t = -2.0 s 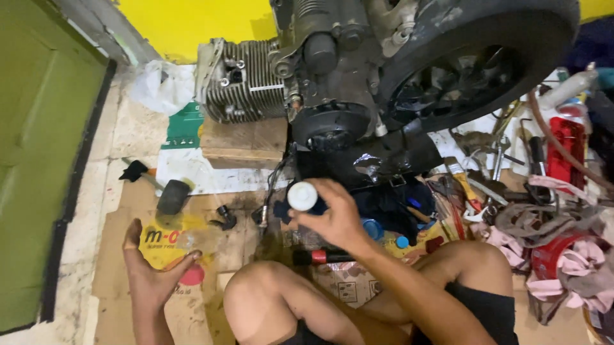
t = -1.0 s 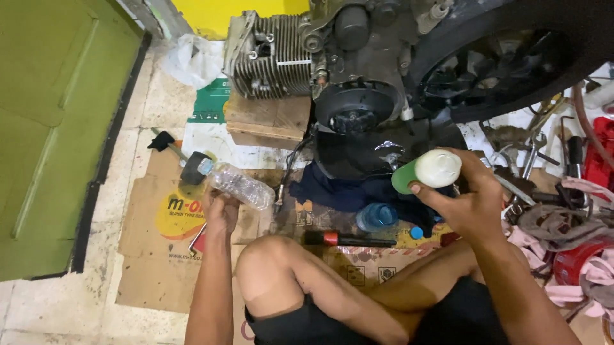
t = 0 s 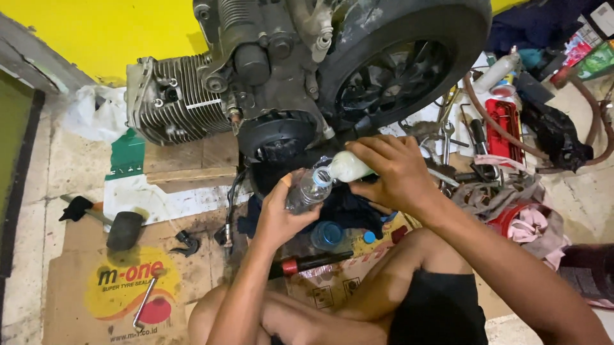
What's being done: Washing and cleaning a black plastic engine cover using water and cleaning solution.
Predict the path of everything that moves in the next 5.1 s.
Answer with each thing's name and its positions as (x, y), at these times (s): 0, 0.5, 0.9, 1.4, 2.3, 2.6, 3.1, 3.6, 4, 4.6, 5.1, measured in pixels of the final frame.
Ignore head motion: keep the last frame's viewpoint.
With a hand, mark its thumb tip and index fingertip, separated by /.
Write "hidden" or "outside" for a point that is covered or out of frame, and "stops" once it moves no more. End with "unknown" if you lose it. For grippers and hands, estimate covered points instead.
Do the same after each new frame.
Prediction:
translucent bottle of green cleaning solution: (359, 164) (363, 152) (364, 147) (364, 146) (363, 145) (366, 143) (365, 144) (364, 143) (365, 142) (365, 141) (365, 134)
right hand: (350, 180)/(348, 144) (348, 169)/(340, 136) (351, 166)/(342, 133) (356, 163)/(342, 135) (357, 162)/(341, 135) (358, 159)/(340, 134) (357, 159)/(339, 134) (357, 159)/(338, 138) (357, 156)/(338, 138) (353, 152)/(336, 138) (350, 144)/(336, 145)

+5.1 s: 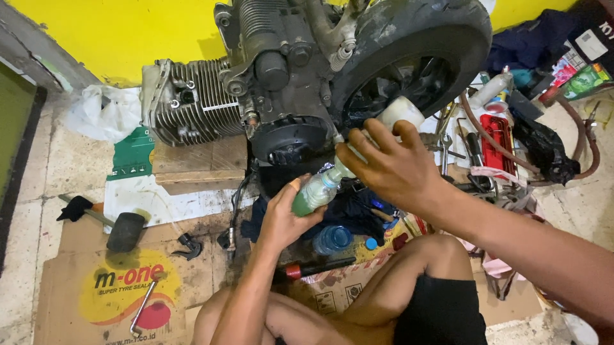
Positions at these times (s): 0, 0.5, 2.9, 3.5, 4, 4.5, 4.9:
translucent bottle of green cleaning solution: (374, 137) (344, 132) (451, 133) (473, 76) hidden hidden hidden
small clear plastic water bottle: (316, 193) (305, 194) hidden hidden (221, 213) (279, 217) (281, 220)
blue bottle cap: (370, 243) (370, 243) (370, 243) (370, 243) (370, 243) (364, 236) (359, 230)
right hand: (359, 147)/(346, 147) (329, 162)/(319, 158) (449, 139)/(458, 117) (459, 81)/(499, 65) (430, 173)/(425, 169) (366, 252)/(365, 240) (358, 240)/(365, 226)

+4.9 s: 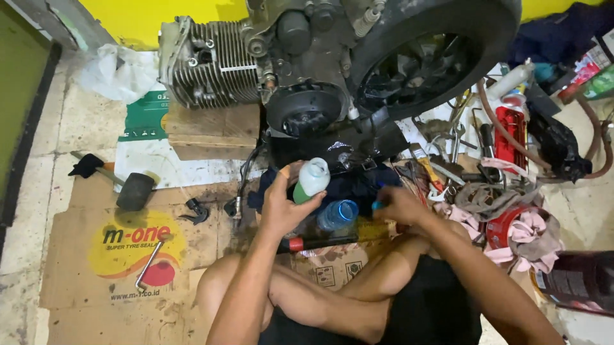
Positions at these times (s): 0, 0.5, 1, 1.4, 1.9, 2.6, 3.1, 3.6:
small clear plastic water bottle: (310, 182) (318, 187) (316, 190) (313, 188) (307, 179) (210, 169) (154, 165) (138, 168)
blue bottle cap: (376, 205) (336, 174) (331, 181) (325, 173) (310, 165) (191, 157) (132, 154) (118, 157)
left hand: (324, 196)/(302, 165) (330, 201)/(314, 170) (326, 202)/(314, 173) (325, 199)/(311, 171) (318, 190)/(297, 160) (228, 172)/(184, 155) (163, 161)/(128, 157) (149, 166)/(118, 157)
right hand: (376, 214)/(382, 202) (347, 187)/(327, 172) (343, 184)/(330, 177) (320, 184)/(333, 164) (347, 162)/(350, 151) (386, 218)/(385, 205) (393, 208)/(392, 196) (387, 209)/(386, 199)

